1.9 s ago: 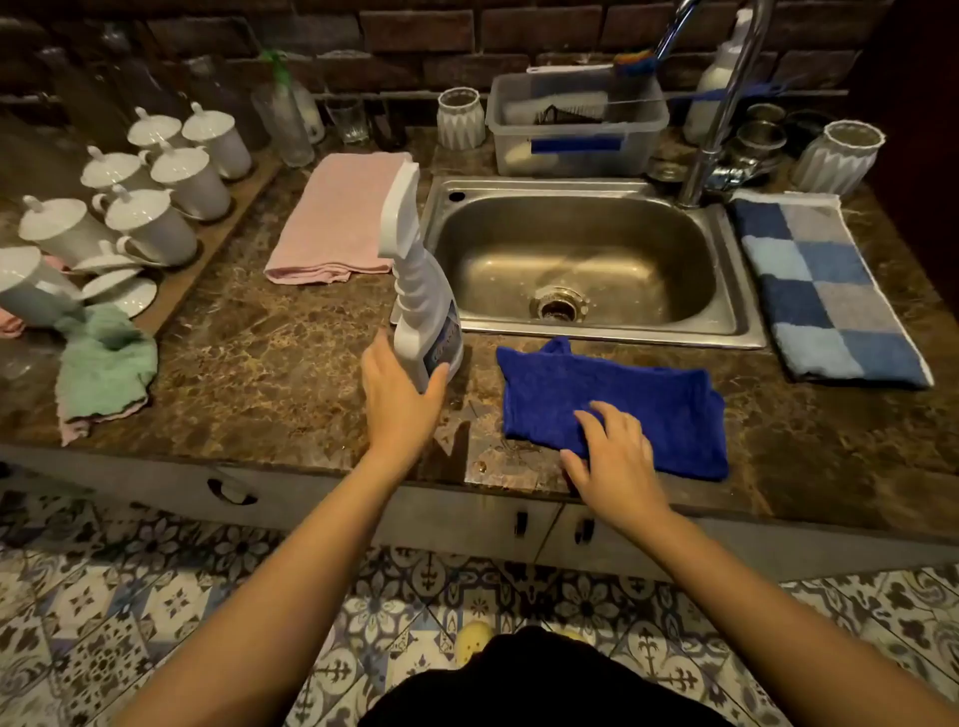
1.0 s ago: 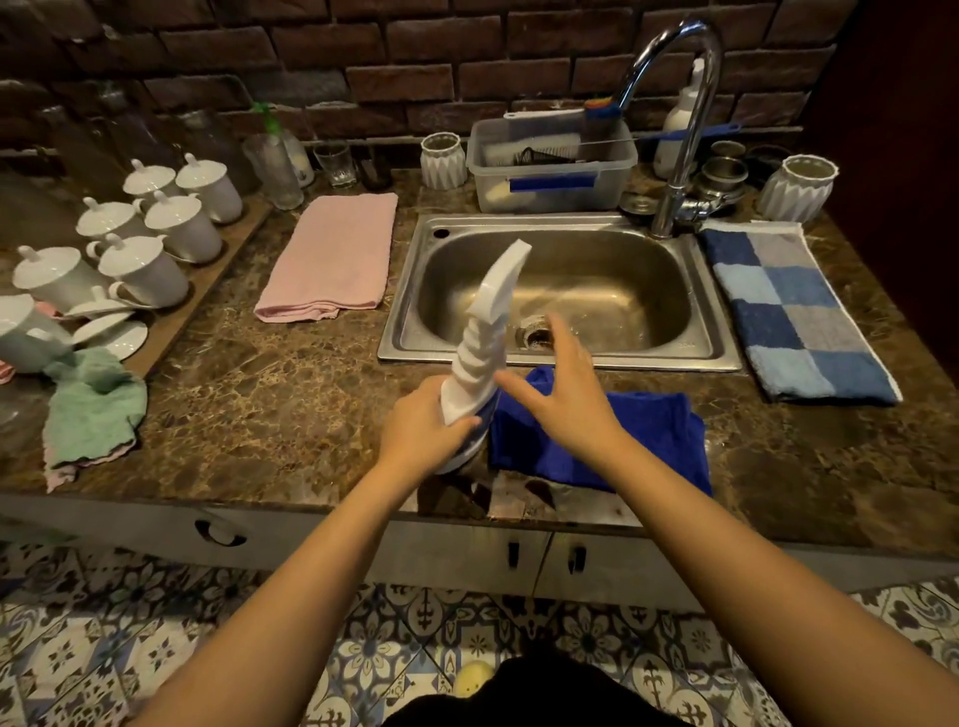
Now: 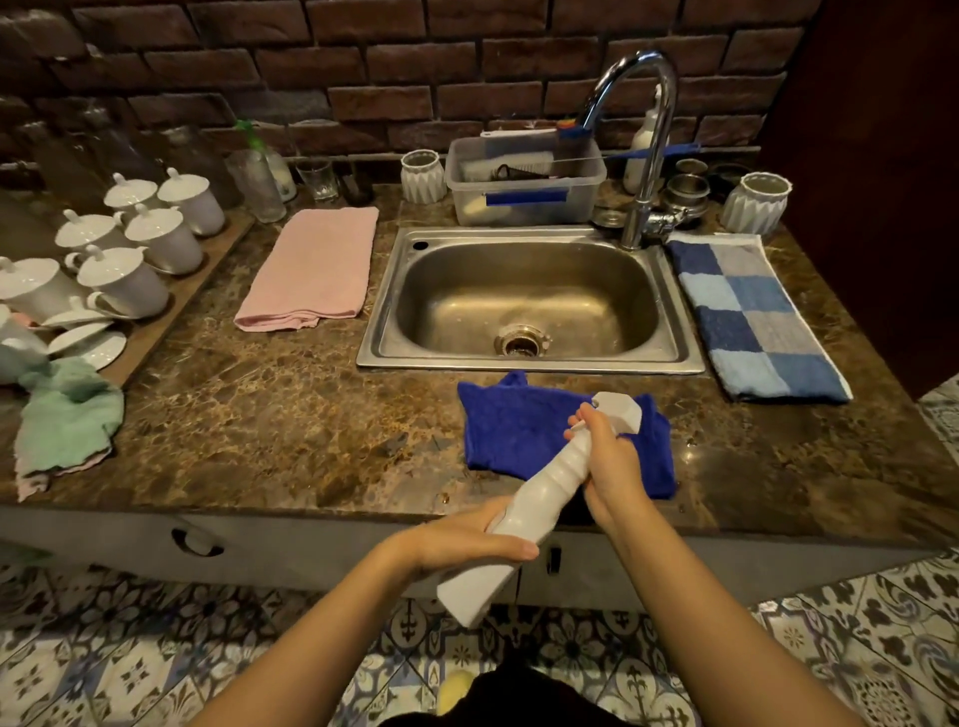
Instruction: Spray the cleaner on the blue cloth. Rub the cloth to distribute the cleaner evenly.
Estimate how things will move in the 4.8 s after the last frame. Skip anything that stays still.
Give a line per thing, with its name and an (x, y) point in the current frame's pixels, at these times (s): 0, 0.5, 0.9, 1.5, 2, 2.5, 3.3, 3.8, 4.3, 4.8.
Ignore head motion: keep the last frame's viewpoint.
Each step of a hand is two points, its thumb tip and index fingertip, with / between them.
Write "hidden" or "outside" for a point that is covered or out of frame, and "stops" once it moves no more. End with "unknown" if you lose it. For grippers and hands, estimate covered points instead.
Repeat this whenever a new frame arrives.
white spray bottle: (532, 510) (513, 537) (500, 541) (441, 430) (380, 355) (389, 336) (382, 326) stops
blue cloth: (557, 430) (557, 430) (557, 430) (557, 430) (557, 430) (558, 429) (557, 398) (554, 373) (537, 364) (526, 360)
left hand: (546, 555)/(554, 502) (526, 597)/(530, 525) (506, 603)/(518, 538) (471, 476)/(456, 440) (408, 386)/(391, 368) (391, 393)/(362, 379) (523, 367)/(533, 380) (543, 304)/(574, 327) (553, 291)/(562, 307) (545, 282)/(552, 305)
right hand: (577, 409)/(570, 417) (562, 436)/(548, 455) (559, 448)/(545, 468) (473, 344)/(489, 339) (543, 364)/(540, 351) (587, 418)/(594, 390) (587, 376)/(594, 399) (565, 304)/(573, 358) (548, 289)/(563, 353) (540, 299)/(557, 367)

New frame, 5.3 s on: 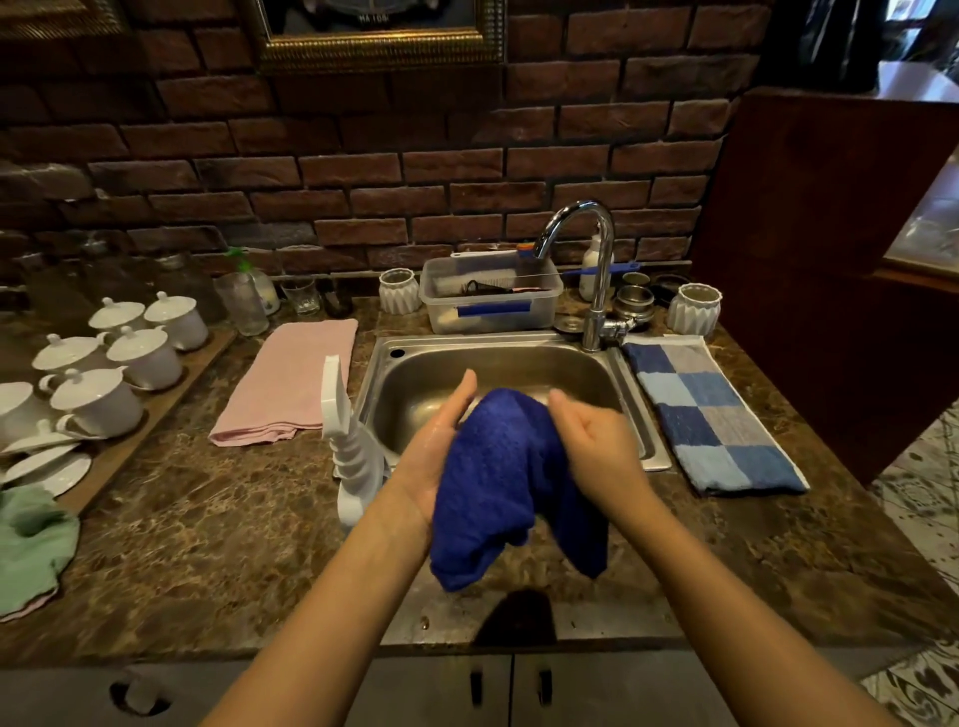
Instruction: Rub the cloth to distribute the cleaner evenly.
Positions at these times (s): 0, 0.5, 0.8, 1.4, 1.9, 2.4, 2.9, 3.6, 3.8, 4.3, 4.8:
blue cloth: (509, 472) (543, 445) (511, 465) (529, 453) (533, 429) (557, 396) (506, 385) (513, 387) (535, 387) (551, 400) (510, 386)
left hand: (497, 377)/(538, 412) (501, 420)/(513, 439) (496, 367)/(531, 425) (507, 372)/(546, 397) (510, 356)/(545, 375) (541, 332)/(573, 358) (458, 336)/(477, 359) (494, 310)/(521, 359) (510, 330)/(547, 353) (525, 346)/(559, 351) (463, 331)/(515, 359)
right hand: (549, 392)/(553, 445) (586, 350)/(595, 394) (503, 412)/(513, 470) (531, 341)/(521, 403) (508, 314)/(503, 369) (541, 268)/(529, 328) (577, 431)/(573, 428) (511, 339)/(504, 392) (528, 304)/(524, 357) (529, 296)/(531, 349) (551, 376)/(542, 371)

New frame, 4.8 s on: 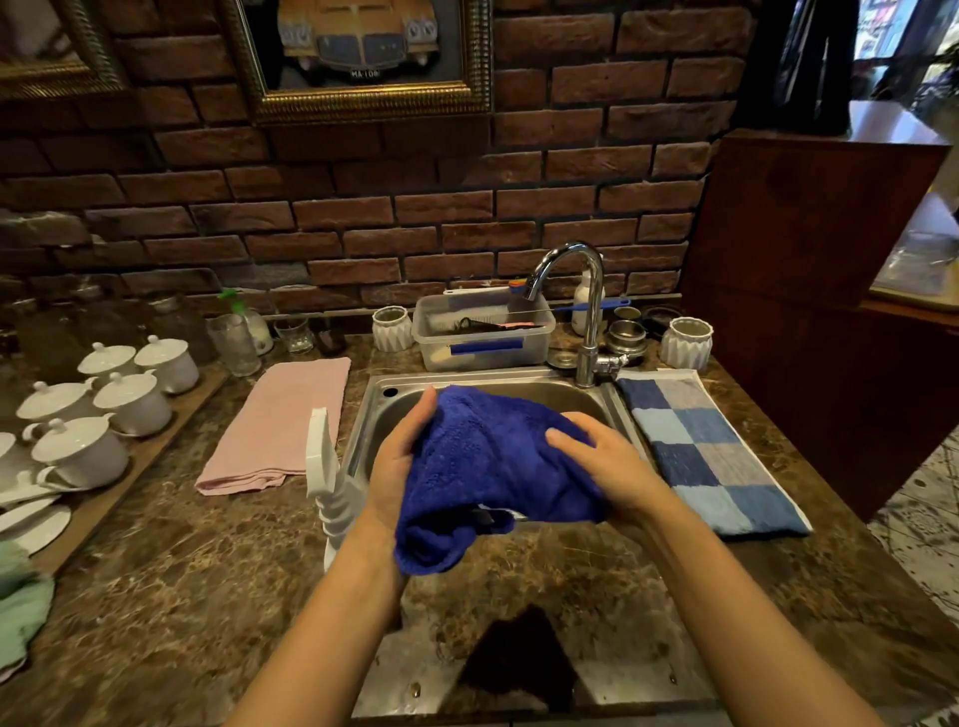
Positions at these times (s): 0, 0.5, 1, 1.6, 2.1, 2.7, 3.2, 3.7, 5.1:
blue cloth: (491, 468) (501, 504) (497, 499) (516, 534) (520, 510) (527, 486) (552, 460) (532, 409) (540, 395)
left hand: (449, 389)/(502, 421) (486, 417)/(524, 439) (484, 403)/(523, 442) (470, 511)/(481, 525) (486, 449)/(534, 470) (510, 435)/(537, 455) (546, 416)/(565, 434) (526, 359)/(546, 377) (489, 356)/(497, 360)
right hand: (541, 429)/(533, 422) (506, 390)/(502, 445) (508, 406)/(487, 428) (540, 479)/(547, 487) (521, 424)/(525, 479) (532, 436)/(535, 488) (549, 424)/(564, 476) (531, 382)/(529, 427) (585, 367)/(584, 372)

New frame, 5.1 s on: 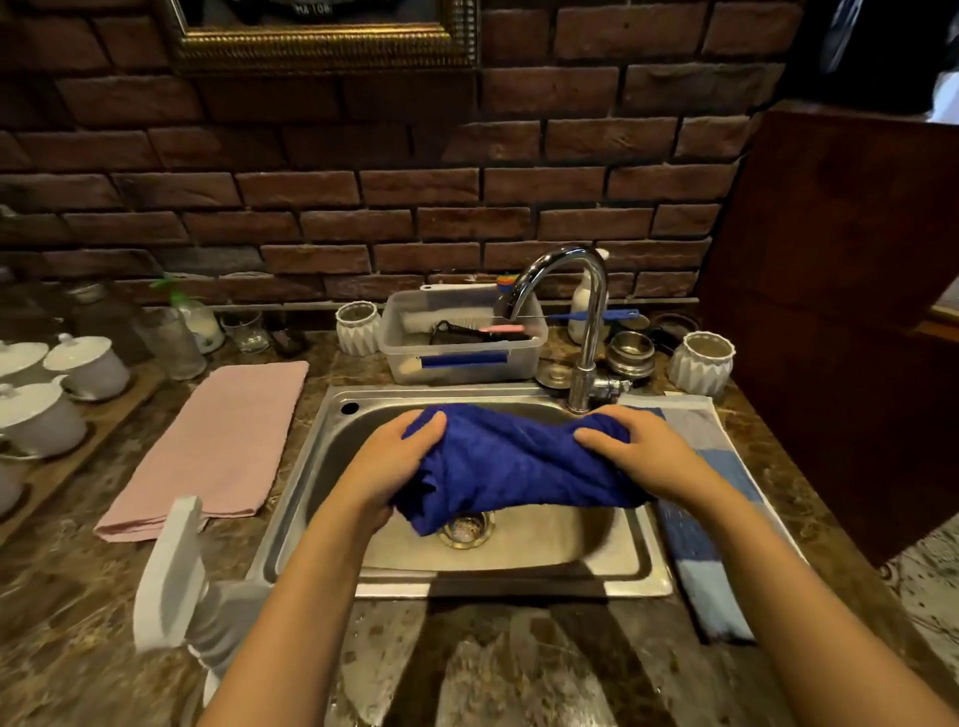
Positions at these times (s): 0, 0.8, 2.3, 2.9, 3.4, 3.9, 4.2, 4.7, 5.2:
blue cloth: (509, 465) (486, 437) (496, 459) (560, 480) (514, 518) (499, 467) (479, 487) (511, 456) (514, 452)
left hand: (443, 411)/(455, 414) (479, 397)/(499, 418) (428, 398)/(445, 401) (497, 473)/(510, 468) (498, 430)/(522, 447) (500, 411)/(513, 419) (483, 411)/(489, 426) (486, 428)/(501, 432) (475, 394)/(484, 415)
right hand: (572, 429)/(572, 432) (474, 396)/(476, 439) (538, 431)/(518, 423) (516, 405)/(515, 437) (486, 405)/(494, 457) (491, 356)/(486, 407) (461, 390)/(473, 440) (522, 351)/(519, 390) (538, 409)/(550, 417)

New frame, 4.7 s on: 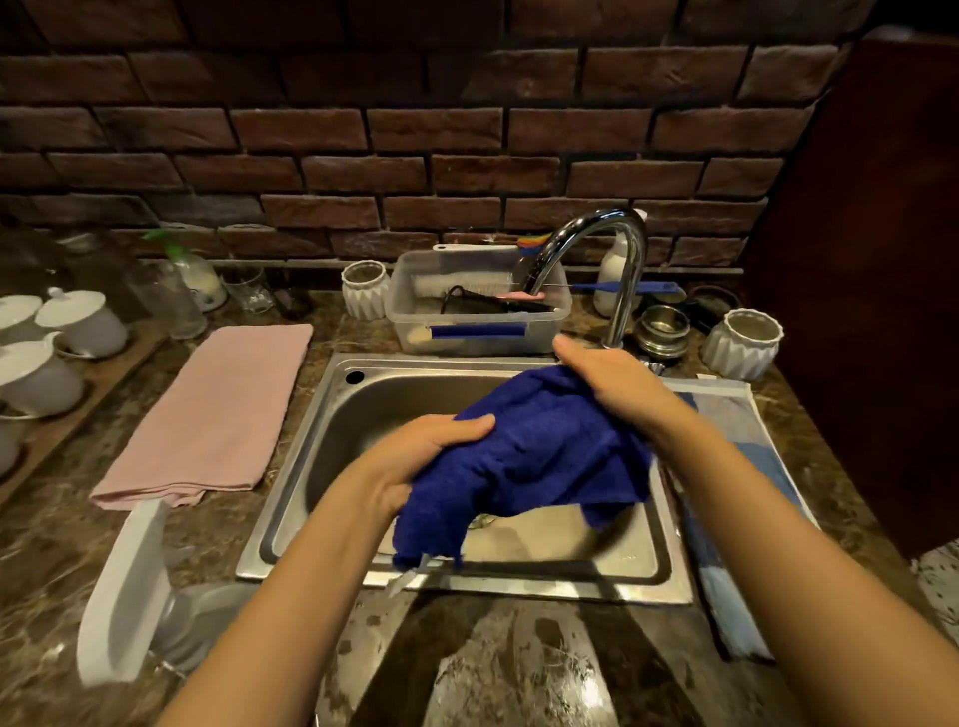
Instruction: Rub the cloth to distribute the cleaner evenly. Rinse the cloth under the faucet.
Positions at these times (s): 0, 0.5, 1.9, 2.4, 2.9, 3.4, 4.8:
blue cloth: (524, 457) (528, 450) (498, 439) (520, 410) (506, 420) (493, 439) (469, 425)
left hand: (497, 425)/(514, 427) (487, 381)/(496, 405) (501, 383)/(509, 381) (512, 370)/(513, 368) (505, 377)/(509, 377) (495, 391)/(499, 396) (450, 407)/(478, 410)
right hand: (544, 337)/(538, 379) (558, 401)/(571, 410) (639, 375)/(627, 400) (653, 359)/(647, 364) (659, 359)/(648, 365) (652, 373)/(643, 399) (489, 398)/(486, 389)

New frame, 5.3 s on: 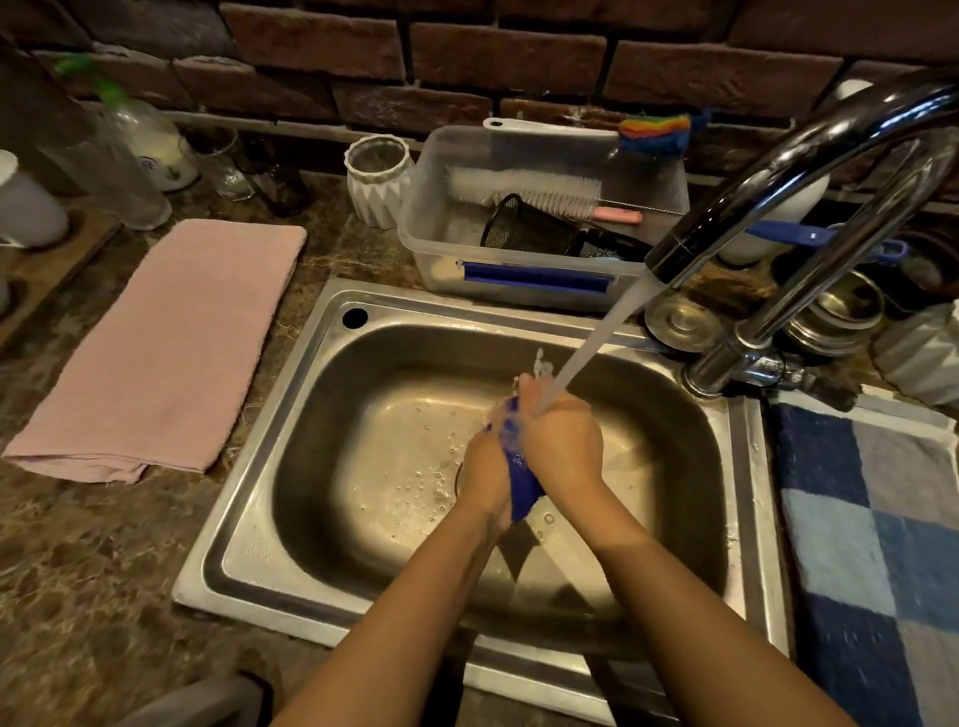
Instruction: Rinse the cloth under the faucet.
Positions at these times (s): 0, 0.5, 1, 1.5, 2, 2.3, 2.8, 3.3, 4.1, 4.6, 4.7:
blue cloth: (518, 465) (506, 447) (517, 465) (496, 442) (536, 446) (539, 443) (532, 421) (543, 457) (530, 489) (530, 460) (532, 460)
left hand: (513, 410)/(539, 418) (487, 384)/(534, 405) (512, 416)/(536, 425) (461, 406)/(498, 417) (486, 422)/(523, 471) (519, 424)/(525, 435) (475, 383)/(470, 378) (543, 454)/(526, 431) (530, 379)/(557, 404) (525, 367)/(543, 392) (529, 370)/(549, 398)
right hand: (528, 382)/(525, 398) (503, 423)/(494, 401) (523, 377)/(518, 404) (528, 418)/(513, 425) (541, 419)/(533, 397) (535, 408)/(535, 397) (562, 404)/(576, 390) (565, 421)/(566, 398) (541, 365)/(524, 386) (544, 408)/(544, 432) (523, 407)/(521, 440)

